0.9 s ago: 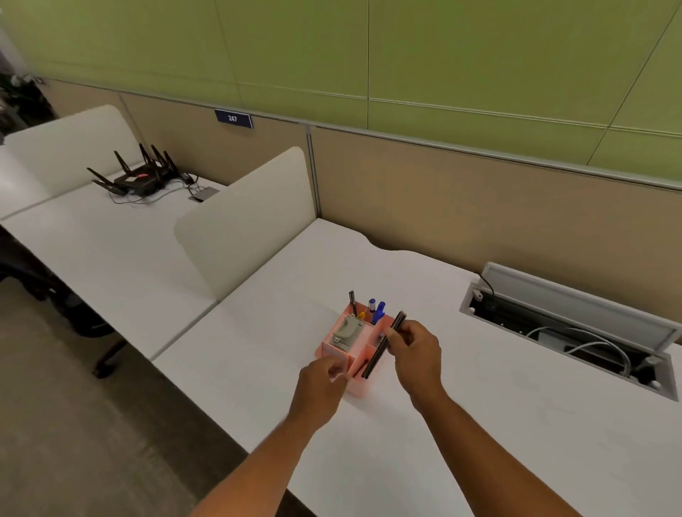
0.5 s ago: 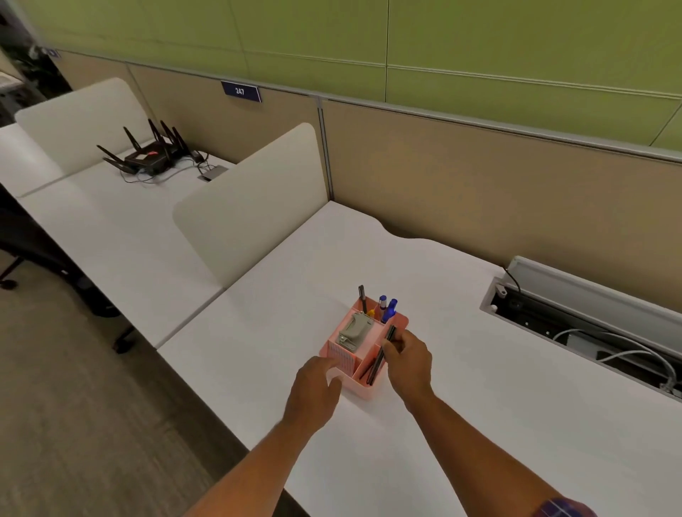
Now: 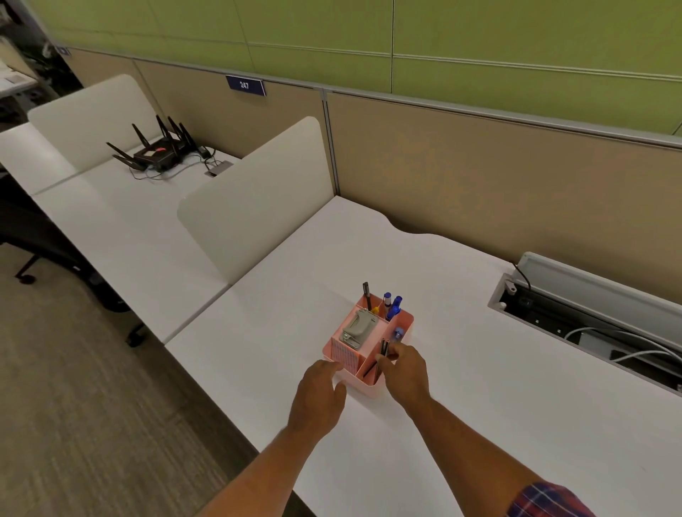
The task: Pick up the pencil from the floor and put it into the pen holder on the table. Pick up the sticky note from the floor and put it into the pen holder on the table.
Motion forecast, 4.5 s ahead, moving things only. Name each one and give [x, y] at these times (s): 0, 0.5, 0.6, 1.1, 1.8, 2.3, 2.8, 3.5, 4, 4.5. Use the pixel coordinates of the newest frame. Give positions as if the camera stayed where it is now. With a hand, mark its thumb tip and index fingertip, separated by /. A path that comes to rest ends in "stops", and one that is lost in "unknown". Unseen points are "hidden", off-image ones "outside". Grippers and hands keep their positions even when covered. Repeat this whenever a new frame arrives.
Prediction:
left hand: [346, 381]/[342, 361] [349, 393]/[340, 368] [349, 401]/[338, 375] outside/[352, 464] outside outside outside outside outside outside
right hand: [378, 353]/[385, 348] [389, 372]/[404, 357] [394, 387]/[409, 370] outside/[437, 492] outside outside outside outside outside outside

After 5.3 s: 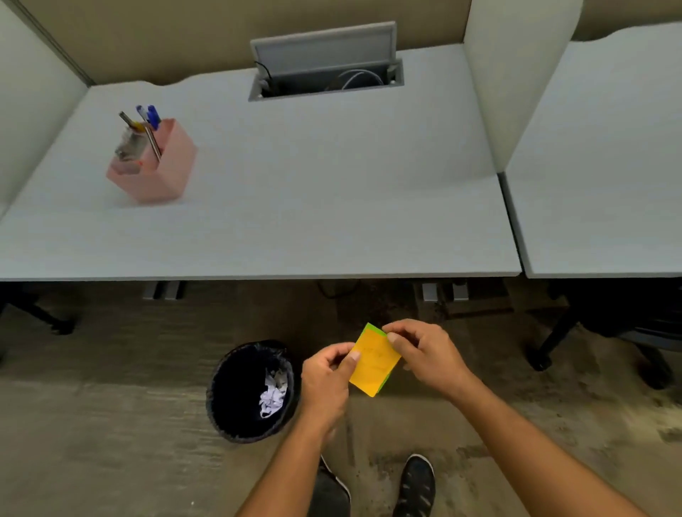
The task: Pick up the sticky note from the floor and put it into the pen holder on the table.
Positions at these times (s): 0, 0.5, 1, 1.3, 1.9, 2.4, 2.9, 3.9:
orange sticky note: [373, 360] [273, 329] [157, 280] [110, 256] [90, 130] [104, 150] [112, 150] [112, 160]
left hand: [354, 353]/[358, 347] [259, 325]/[252, 309] [144, 277]/[138, 265] [95, 256]/[92, 245] [69, 193]/[66, 194] [78, 207]/[74, 208] [81, 209]/[77, 211] [78, 210]/[70, 209]
right hand: [388, 337]/[381, 329] [295, 311]/[290, 295] [180, 259]/[180, 254] [137, 235]/[137, 235] [113, 115]/[111, 122] [124, 144]/[128, 145] [129, 148]/[132, 143] [129, 163]/[135, 158]

